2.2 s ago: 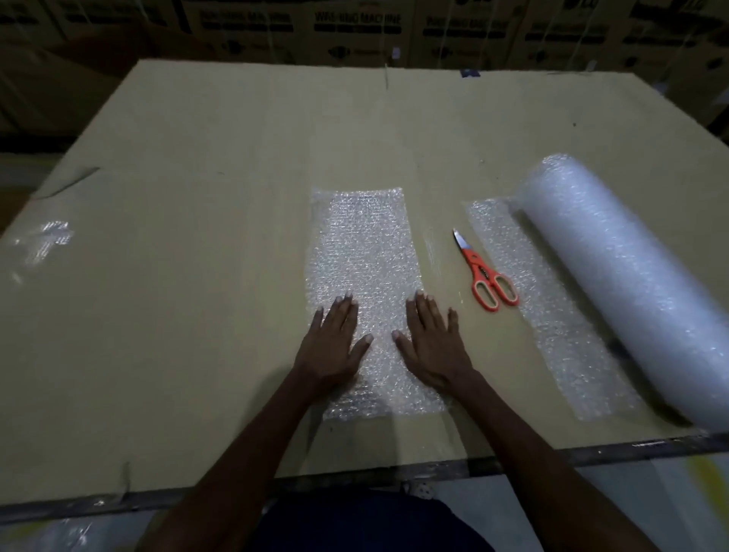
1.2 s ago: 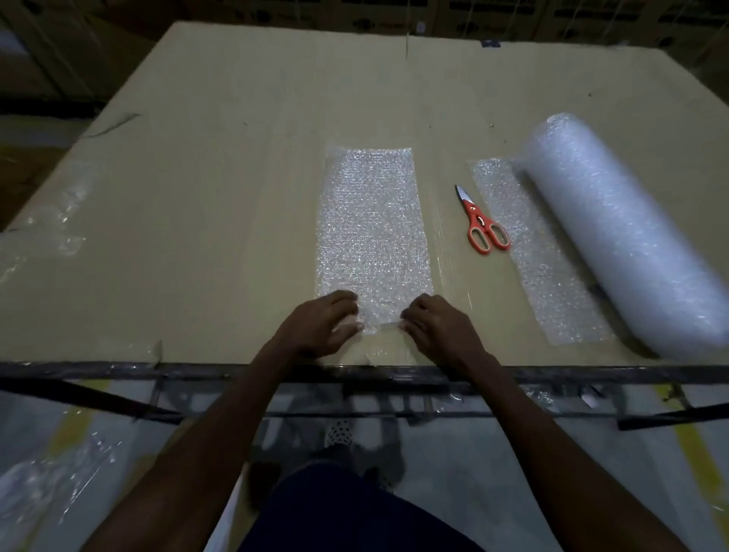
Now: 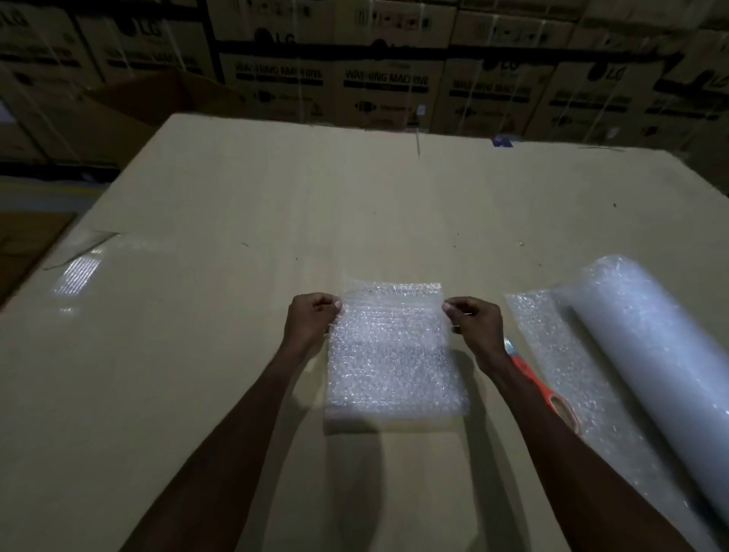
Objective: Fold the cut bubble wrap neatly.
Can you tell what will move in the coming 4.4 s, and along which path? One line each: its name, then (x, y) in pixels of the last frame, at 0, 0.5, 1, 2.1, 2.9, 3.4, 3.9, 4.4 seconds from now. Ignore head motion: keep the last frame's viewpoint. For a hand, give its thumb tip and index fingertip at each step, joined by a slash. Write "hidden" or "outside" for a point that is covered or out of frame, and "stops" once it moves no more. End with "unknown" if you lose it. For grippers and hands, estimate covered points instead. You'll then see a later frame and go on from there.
cut bubble wrap sheet: (391, 355) (391, 341) (391, 331) (394, 340) (399, 347) (398, 332) (395, 321) (396, 317)
left hand: (339, 305)/(340, 305) (344, 287)/(342, 287) (369, 324)/(364, 309) (375, 364)/(359, 341) (368, 396)/(377, 389) (362, 323)/(360, 318) (351, 299)/(345, 288) (377, 310)/(362, 298)
right hand: (445, 307)/(445, 305) (434, 292)/(438, 290) (411, 324)/(411, 316) (432, 373)/(430, 353) (439, 387)/(431, 381) (450, 327)/(447, 318) (437, 298)/(437, 289) (423, 297)/(432, 283)

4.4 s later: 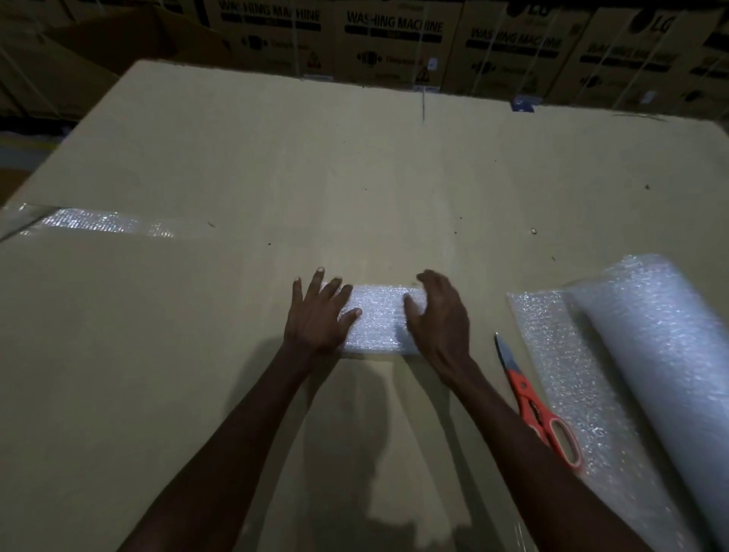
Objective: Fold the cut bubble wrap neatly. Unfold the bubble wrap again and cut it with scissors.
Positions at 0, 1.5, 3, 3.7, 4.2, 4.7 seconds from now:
cut bubble wrap sheet: (379, 319) (399, 340) (239, 315) (216, 323) (208, 332) (201, 318)
left hand: (357, 310)/(344, 292) (387, 364)/(376, 335) (186, 329)/(177, 323) (160, 332)/(169, 304) (160, 339)/(165, 294) (424, 415)/(415, 366)
right hand: (411, 298)/(423, 280) (427, 332)/(437, 326) (241, 324)/(255, 319) (183, 339)/(216, 308) (204, 347)/(231, 307) (456, 435)/(471, 392)

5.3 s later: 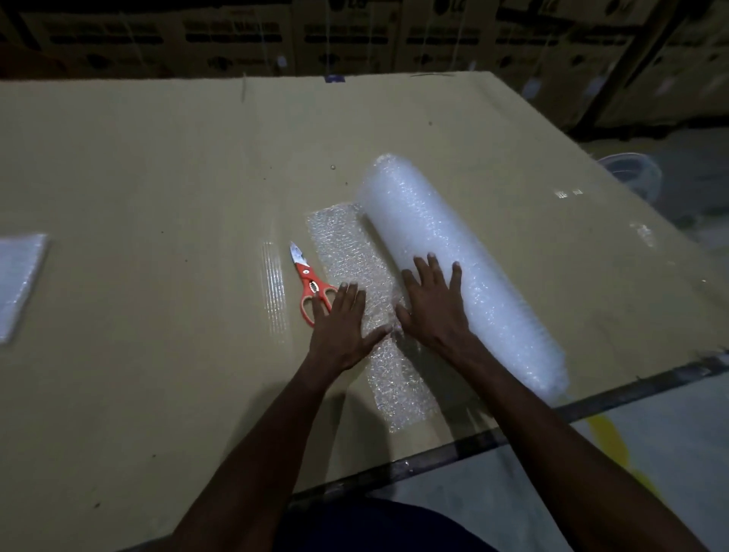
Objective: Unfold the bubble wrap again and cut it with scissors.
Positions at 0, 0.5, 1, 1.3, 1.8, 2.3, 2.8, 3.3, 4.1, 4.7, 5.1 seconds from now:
orange-handled scissors: (312, 283) (312, 283) (312, 283) (312, 283) (312, 283) (312, 283) (246, 272) (233, 279) (253, 288) (415, 394) (437, 473)
bubble wrap roll: (458, 271) (434, 279) (453, 271) (479, 270) (488, 265) stops
left hand: (388, 322)/(361, 288) (330, 329)/(312, 283) (357, 319)/(336, 286) (346, 320)/(327, 284) (348, 326)/(326, 286) (337, 316)/(320, 282) (216, 323)/(199, 302) (170, 328)/(164, 305) (201, 347)/(195, 318) (343, 380)/(319, 340) (351, 372)/(324, 335)
right hand: (399, 306)/(409, 273) (398, 297)/(409, 244) (444, 278)/(437, 260) (436, 273)/(466, 230) (458, 264)/(478, 214) (431, 269)/(456, 215) (240, 288)/(252, 290) (226, 315)/(227, 318) (240, 307)/(239, 308) (405, 400)/(395, 415) (429, 481)/(423, 503)

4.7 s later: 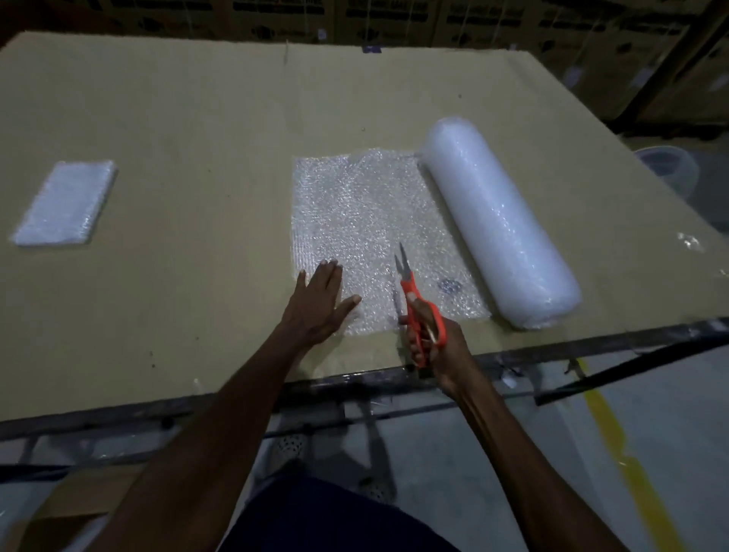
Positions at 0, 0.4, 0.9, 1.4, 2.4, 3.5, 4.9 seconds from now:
orange-handled scissors: (416, 305) (428, 369) (440, 375) (434, 368) (428, 363) (422, 342) (421, 338)
left hand: (356, 297)/(337, 268) (363, 296)/(342, 266) (364, 280)/(344, 252) (358, 286)/(339, 258) stops
right hand: (406, 299)/(397, 321) (419, 363)/(413, 390) (435, 369)/(426, 400) (421, 374)/(423, 392) (415, 369)/(417, 386) (407, 342)/(409, 363) (404, 344)/(408, 368)

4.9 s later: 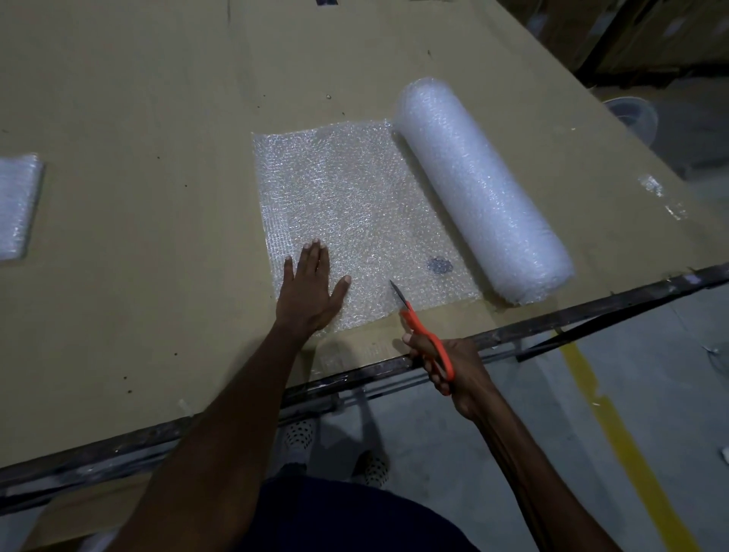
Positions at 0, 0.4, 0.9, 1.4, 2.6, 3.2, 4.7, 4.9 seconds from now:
orange-handled scissors: (418, 327) (416, 324) (412, 311) (409, 304) (406, 295) (400, 281) stops
left hand: (346, 278)/(321, 248) (345, 278)/(320, 248) (346, 278)/(321, 248) (346, 278)/(321, 248) (346, 278)/(321, 248) (339, 238)/(314, 209) (334, 243)/(311, 216) (334, 243)/(310, 215)
right hand: (403, 337)/(409, 359) (401, 331)/(408, 352) (396, 317)/(403, 335) (391, 308)/(401, 326) (387, 302)/(402, 318) (382, 285)/(404, 307) (380, 288)/(400, 311) (382, 292)/(401, 314)

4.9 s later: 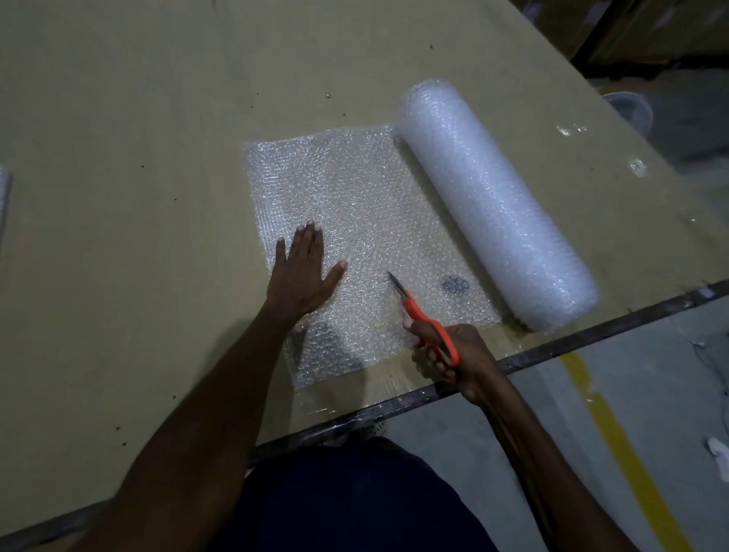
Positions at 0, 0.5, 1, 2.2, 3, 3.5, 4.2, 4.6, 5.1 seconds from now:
orange-handled scissors: (419, 318) (416, 306) (407, 292) (405, 296) (394, 278) (394, 276) (391, 269) (386, 263) (385, 255)
left hand: (342, 263)/(315, 230) (342, 263)/(316, 230) (342, 264)/(315, 233) (341, 265)/(313, 232) (340, 266)/(311, 232) (340, 259)/(311, 228) (334, 239)/(309, 208) stops
right hand: (402, 325)/(424, 349) (400, 310)/(420, 334) (391, 294)/(408, 317) (390, 302)/(408, 322) (376, 285)/(396, 305) (376, 283)/(393, 303) (376, 274)/(389, 295) (372, 270)/(388, 290) (370, 261)/(384, 281)

